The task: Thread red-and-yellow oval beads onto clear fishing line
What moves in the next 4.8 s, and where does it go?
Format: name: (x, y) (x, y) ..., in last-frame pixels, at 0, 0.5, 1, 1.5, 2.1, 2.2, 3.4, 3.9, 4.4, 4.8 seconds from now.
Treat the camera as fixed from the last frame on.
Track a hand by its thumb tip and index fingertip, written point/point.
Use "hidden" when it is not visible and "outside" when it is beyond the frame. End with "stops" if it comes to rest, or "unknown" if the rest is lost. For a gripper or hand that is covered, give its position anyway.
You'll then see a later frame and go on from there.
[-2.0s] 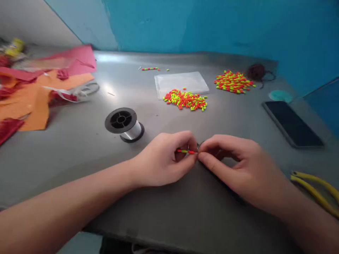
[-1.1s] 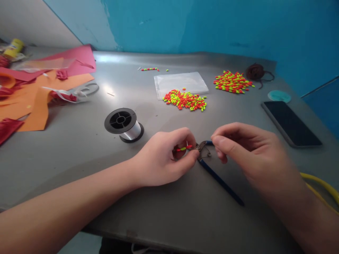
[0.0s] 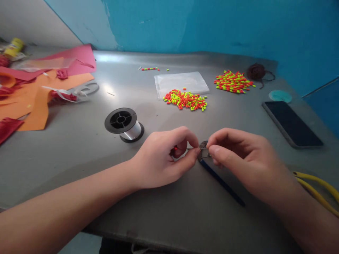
left hand: (193, 152)/(193, 151) (193, 149)/(194, 149) (195, 150)/(196, 150) (195, 150)/(199, 149) (193, 159)/(198, 152) (194, 158)/(196, 153) (193, 153)/(196, 154) stops
right hand: (207, 145)/(208, 153) (201, 147)/(203, 154) (202, 147)/(204, 156) (202, 148)/(205, 157) (201, 151)/(203, 161) (201, 152)/(204, 162) (205, 148)/(203, 156) (204, 149)/(204, 159) stops

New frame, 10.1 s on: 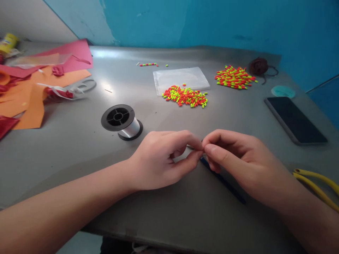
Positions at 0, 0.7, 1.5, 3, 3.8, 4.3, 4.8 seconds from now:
blue-handled pliers: (208, 164) (208, 164) (208, 164) (208, 164) (208, 164) (211, 154) (213, 155)
left hand: (193, 153)/(198, 152) (193, 152)/(197, 151) (193, 153)/(197, 151) (195, 152)/(201, 154) (195, 149)/(198, 149) (191, 147)/(196, 148) (195, 142)/(196, 144)
right hand: (203, 143)/(204, 159) (202, 144)/(203, 157) (202, 147)/(204, 158) (203, 149)/(208, 161) (207, 143)/(206, 143) (202, 157)/(203, 140) (207, 165)/(215, 150)

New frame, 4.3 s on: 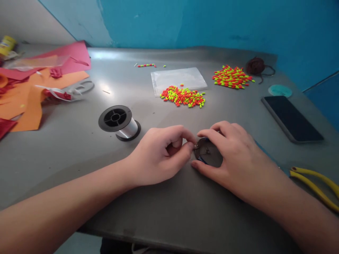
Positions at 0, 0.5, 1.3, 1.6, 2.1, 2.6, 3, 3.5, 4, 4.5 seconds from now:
blue-handled pliers: (207, 153) (209, 154) (212, 134) (214, 138) (214, 148) stops
left hand: (188, 147)/(192, 148) (191, 141)/(193, 144) (185, 136)/(184, 143) (187, 133)/(184, 139) (187, 135)/(183, 142) (185, 139)/(183, 144) (186, 139)/(184, 144) (190, 139)/(184, 144) (191, 146)/(181, 142) (193, 153)/(183, 142)
right hand: (199, 157)/(200, 140) (204, 165)/(212, 149) (211, 146)/(208, 122) (206, 141)/(201, 126) (211, 145)/(204, 140) (219, 142)/(205, 139) (220, 145)/(207, 141) (218, 145)/(207, 142) (216, 147)/(206, 141) (215, 149)/(206, 146)

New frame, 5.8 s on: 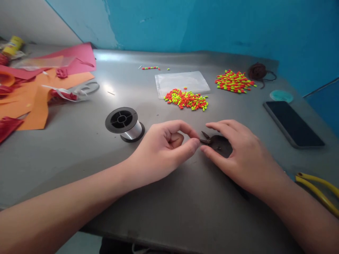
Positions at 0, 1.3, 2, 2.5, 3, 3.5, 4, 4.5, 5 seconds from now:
fishing line strung with red and yellow beads: hidden hidden (208, 201) (200, 149) (203, 151) (205, 151) (227, 134) (232, 132) (237, 130)
left hand: (201, 140)/(196, 143) (192, 175)/(215, 148) (192, 194)/(236, 156) (199, 155)/(209, 148) (200, 155)/(208, 141) (194, 156)/(204, 154) (186, 161)/(205, 161) (186, 160)/(202, 161) (183, 161)/(200, 161)

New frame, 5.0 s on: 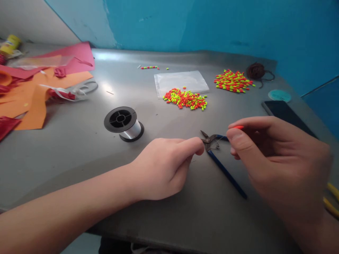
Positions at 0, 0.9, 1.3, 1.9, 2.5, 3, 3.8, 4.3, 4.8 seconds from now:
fishing line strung with red and yellow beads: (236, 128) (221, 138) (199, 154) (200, 153) (205, 147) (208, 146) stops
left hand: (183, 160)/(199, 160) (194, 154)/(204, 146) (207, 162)/(203, 156) (209, 160)/(203, 156) (198, 152)/(201, 150) (200, 150)/(201, 150) (198, 161)/(203, 166) (198, 167)/(202, 173) (198, 171)/(200, 183)
right hand: (230, 130)/(230, 131) (226, 136)/(220, 135) (215, 155)/(209, 156) (206, 156)/(202, 154) (211, 150)/(207, 148) (213, 150)/(205, 144) (215, 144)/(211, 142) (215, 141)/(211, 139) (215, 140)/(211, 138)

